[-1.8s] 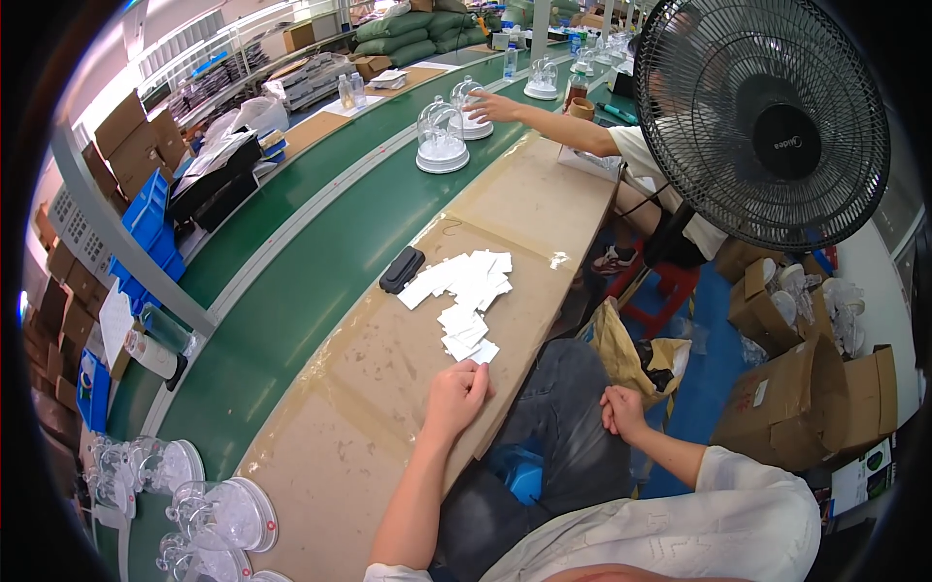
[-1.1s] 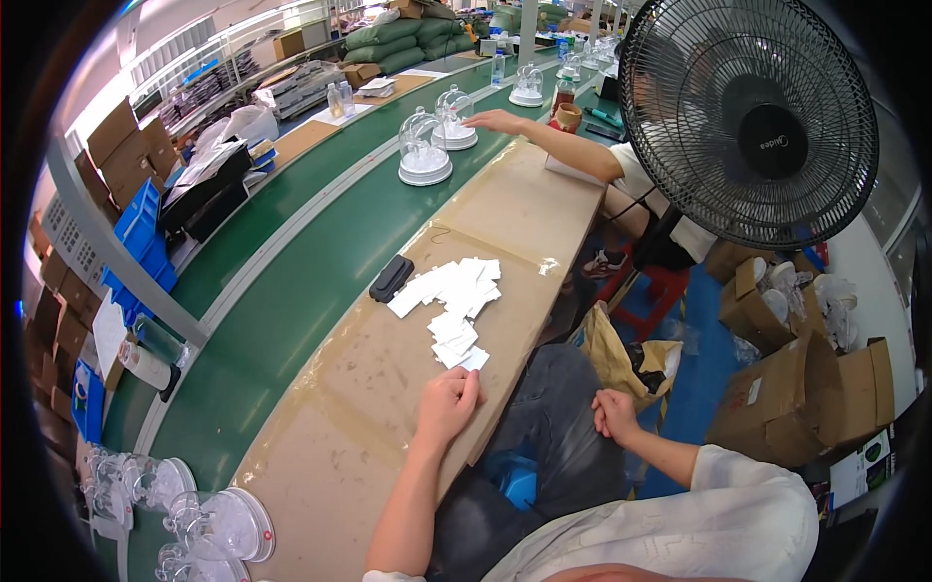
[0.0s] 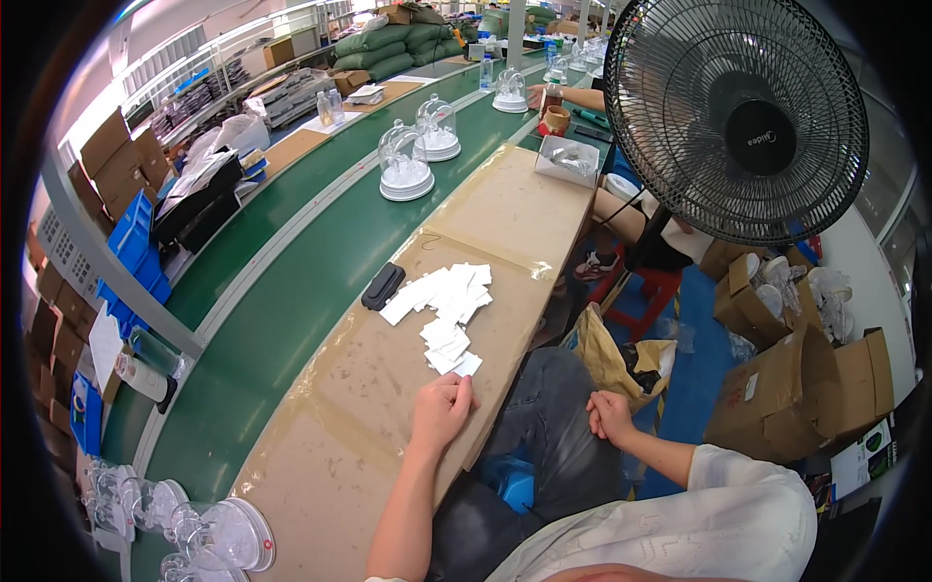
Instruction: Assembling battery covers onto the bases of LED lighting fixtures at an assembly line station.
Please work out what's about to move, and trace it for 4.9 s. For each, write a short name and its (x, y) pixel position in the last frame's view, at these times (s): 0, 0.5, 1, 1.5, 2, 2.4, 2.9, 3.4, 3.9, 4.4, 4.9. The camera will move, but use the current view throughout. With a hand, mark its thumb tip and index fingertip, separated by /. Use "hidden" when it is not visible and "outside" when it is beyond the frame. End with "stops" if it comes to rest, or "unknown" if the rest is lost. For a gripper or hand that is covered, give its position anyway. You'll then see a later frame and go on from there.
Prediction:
clear dome lamp with white base: (403, 164) (403, 164) (403, 164) (403, 164) (403, 164) (403, 164) (403, 164) (403, 164) (359, 170) (169, 278) (142, 311)
white square battery cover: hidden hidden hidden hidden hidden (406, 292) (485, 230) (504, 262) (506, 259) (419, 214) (346, 214)
left hand: (466, 381)/(472, 402) (467, 380)/(473, 400) (464, 381)/(470, 403) (464, 380)/(471, 402) (459, 378)/(465, 399) (458, 379)/(460, 401) (454, 383)/(459, 404) (388, 190)/(349, 168) (345, 183)/(298, 183) (165, 352)/(194, 288) (172, 368)/(200, 303)
right hand: (594, 393)/(589, 409) (594, 393)/(590, 409) (591, 394)/(586, 411) (591, 392)/(585, 408) (449, 303)/(450, 271) (411, 302)/(405, 284) (488, 231)/(482, 238) (509, 259)/(505, 264) (519, 253)/(513, 259) (434, 204)/(423, 188) (364, 219)/(350, 199)

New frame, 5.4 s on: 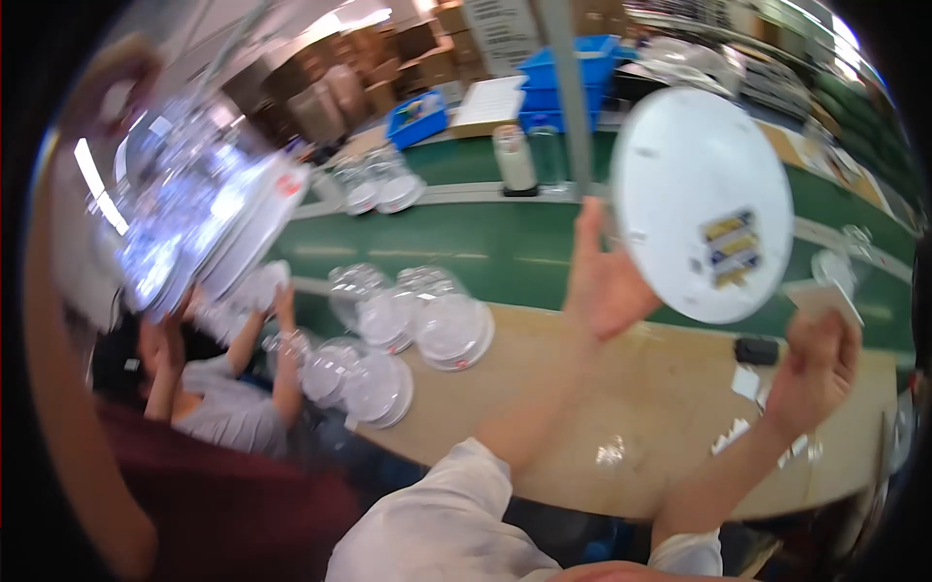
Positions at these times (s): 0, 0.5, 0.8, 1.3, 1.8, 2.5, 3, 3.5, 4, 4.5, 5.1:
clear dome lamp with white base: (700, 205) (671, 197) (671, 189) (697, 212) (693, 217) (683, 222) (683, 215) (696, 214) (685, 211) (684, 190) (621, 241)
white square battery cover: (824, 301) (743, 273) (775, 273) (746, 280) (730, 276) (762, 265) hidden hidden hidden (748, 237) hidden
left hand: (563, 204)/(655, 198) (557, 204)/(623, 191) (556, 202)/(624, 187) (556, 203)/(626, 192) (545, 204)/(629, 193) (557, 187)/(645, 187) (550, 192)/(638, 183) (557, 191)/(643, 181) (550, 187)/(636, 183) (543, 171)/(618, 170) (635, 241)/(548, 186)
right hand: (814, 326)/(820, 302) (730, 317)/(763, 263) (767, 316)/(790, 271) (734, 323)/(759, 287) (722, 326)/(744, 280) (769, 322)/(765, 265) (799, 298)/(775, 264) (814, 293)/(790, 267) (801, 288)/(772, 253) (751, 273)/(729, 220) (818, 251)/(807, 226)

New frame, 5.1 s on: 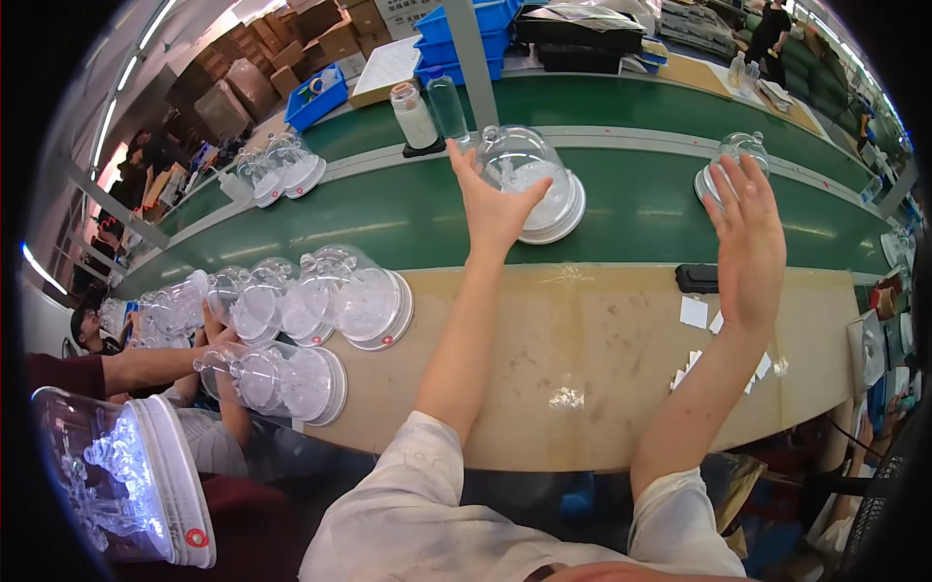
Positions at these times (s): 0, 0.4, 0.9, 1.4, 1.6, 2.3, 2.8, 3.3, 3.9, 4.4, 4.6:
clear dome lamp with white base: (533, 186) (532, 194) (519, 206) stops
clear dome lamp with white base: (735, 166) (735, 166) (735, 166) (735, 166) (735, 166) (742, 192) (699, 176) (687, 170) (683, 175) (691, 148) (729, 166)
left hand: (551, 183)/(452, 139) (548, 192)/(462, 143) (543, 198)/(471, 138) (485, 164)/(499, 165) (558, 176)/(568, 177) (709, 179)/(703, 143) (701, 167)/(674, 106) (686, 159)/(662, 105) (682, 165)/(657, 111) (685, 138)/(652, 77) (707, 148)/(664, 79)
right hand: (756, 183)/(741, 157) (744, 184)/(728, 154) (737, 184)/(725, 155) (770, 349)/(771, 335) (747, 374)/(757, 364) (707, 361)/(726, 348) (722, 362)/(729, 365) (725, 357)/(731, 362) (725, 364)/(729, 370) (748, 362)/(744, 359) (755, 364)/(747, 362)

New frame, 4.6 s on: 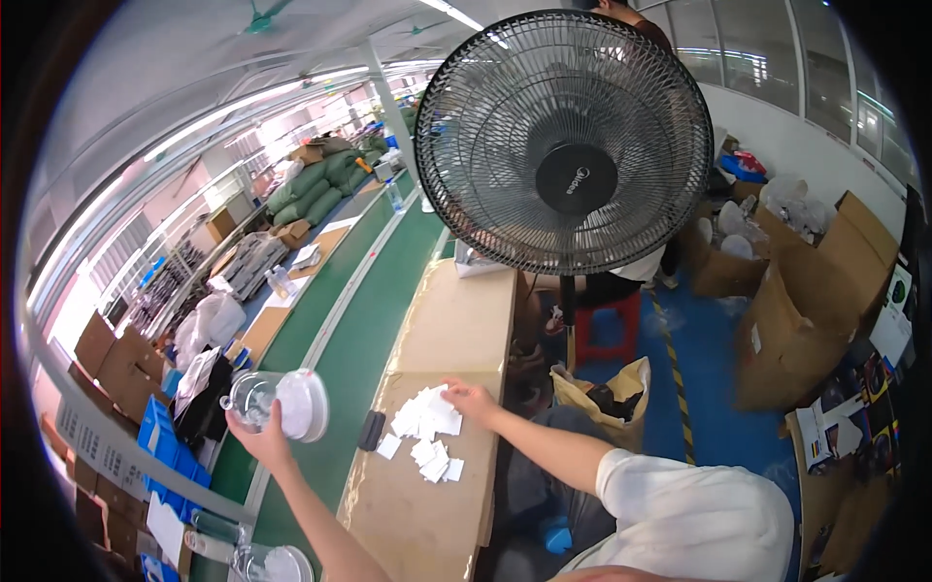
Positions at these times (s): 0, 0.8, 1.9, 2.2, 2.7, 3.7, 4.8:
clear dome lamp with white base: (280, 404) (362, 409) (344, 431) (349, 424) (325, 441) (319, 441) (349, 421)
white square battery cover: (441, 397) (498, 433) (512, 456) (502, 461) (488, 490) (479, 464) (393, 440)
left hand: (275, 403)/(232, 403) (310, 441)/(344, 400) (308, 463)/(319, 426) (317, 458)/(333, 424) (301, 474)/(315, 437) (306, 463)/(324, 424) (312, 471)/(337, 429)
right hand: (443, 395)/(443, 400) (505, 425)/(500, 425) (509, 452)/(508, 438) (513, 453)/(501, 447) (498, 479)/(481, 467) (495, 467)/(477, 440) (426, 451)/(403, 427)

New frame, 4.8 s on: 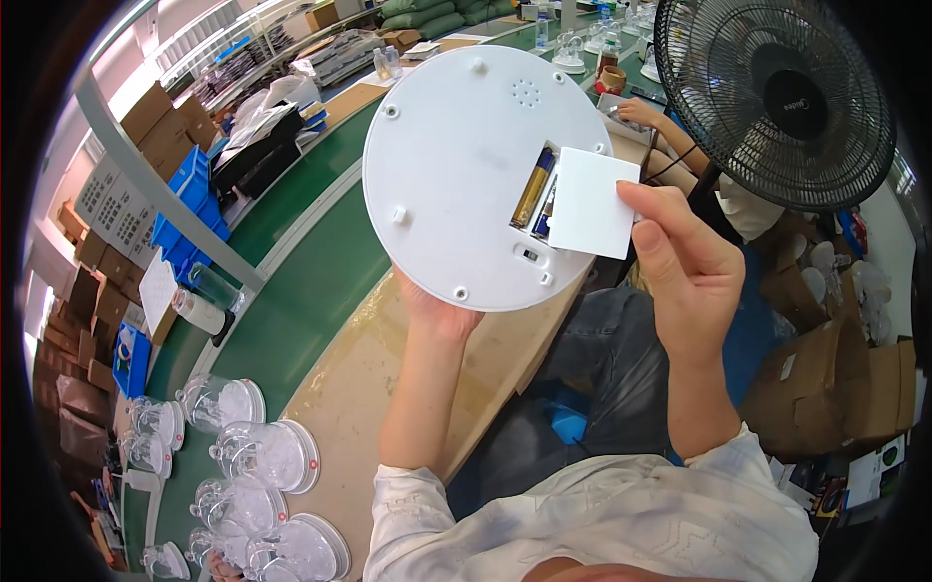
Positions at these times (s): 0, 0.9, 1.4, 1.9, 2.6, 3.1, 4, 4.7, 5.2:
clear dome lamp with white base: (486, 178) hidden hidden (509, 190) (504, 183) (515, 183) (525, 193) (532, 191) (534, 191)
white square battery cover: (594, 204) (569, 211) (578, 218) (582, 223) (576, 206) (586, 205) (612, 221) (610, 217) (614, 213)
right hand: (630, 236)/(622, 193) (609, 263)/(607, 199) (601, 257)/(603, 205) (608, 252)/(603, 215) (622, 236)/(596, 203) (630, 236)/(607, 200) (635, 255)/(630, 215) (629, 249)/(631, 211) (630, 249)/(632, 206)

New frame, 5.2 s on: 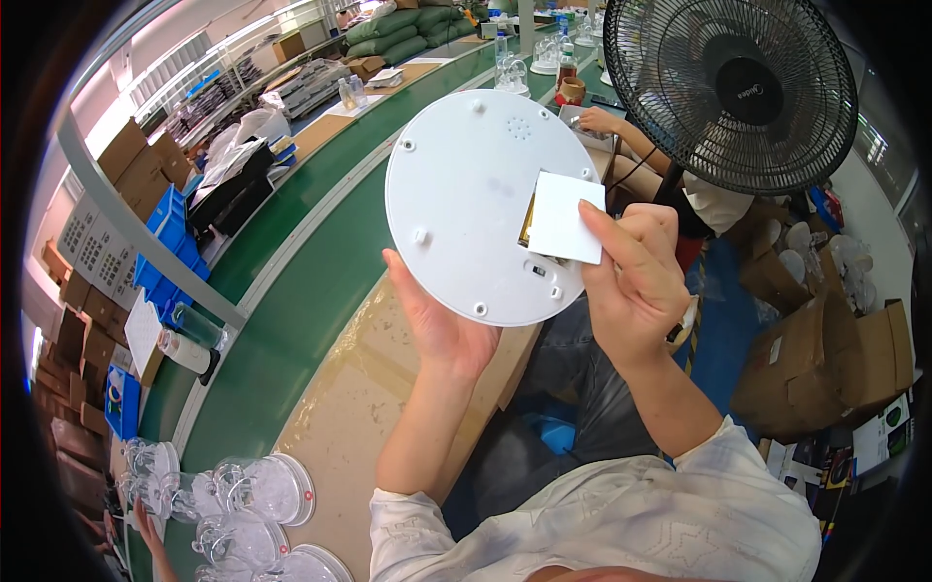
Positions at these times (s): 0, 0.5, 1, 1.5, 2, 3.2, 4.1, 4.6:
clear dome lamp with white base: (494, 207) (486, 211) (491, 215) (492, 215) (492, 215) (510, 220) (482, 225) (497, 239)
white square battery cover: (566, 217) (559, 223) (571, 231) (566, 226) (566, 227) (578, 237) (540, 249) (563, 270)
left hand: (383, 252)/(449, 209) (383, 255)/(444, 213) (399, 255)/(462, 214) (409, 258)/(470, 222) (405, 260)/(470, 223) (386, 253)/(457, 215) (418, 258)/(465, 224) (429, 260)/(470, 222)
right hand: (587, 250)/(581, 208) (590, 256)/(569, 222) (595, 257)/(583, 222) (595, 256)/(583, 217) (594, 258)/(583, 219) (605, 240)/(563, 194) (579, 248)/(561, 196) (615, 237)/(569, 204)

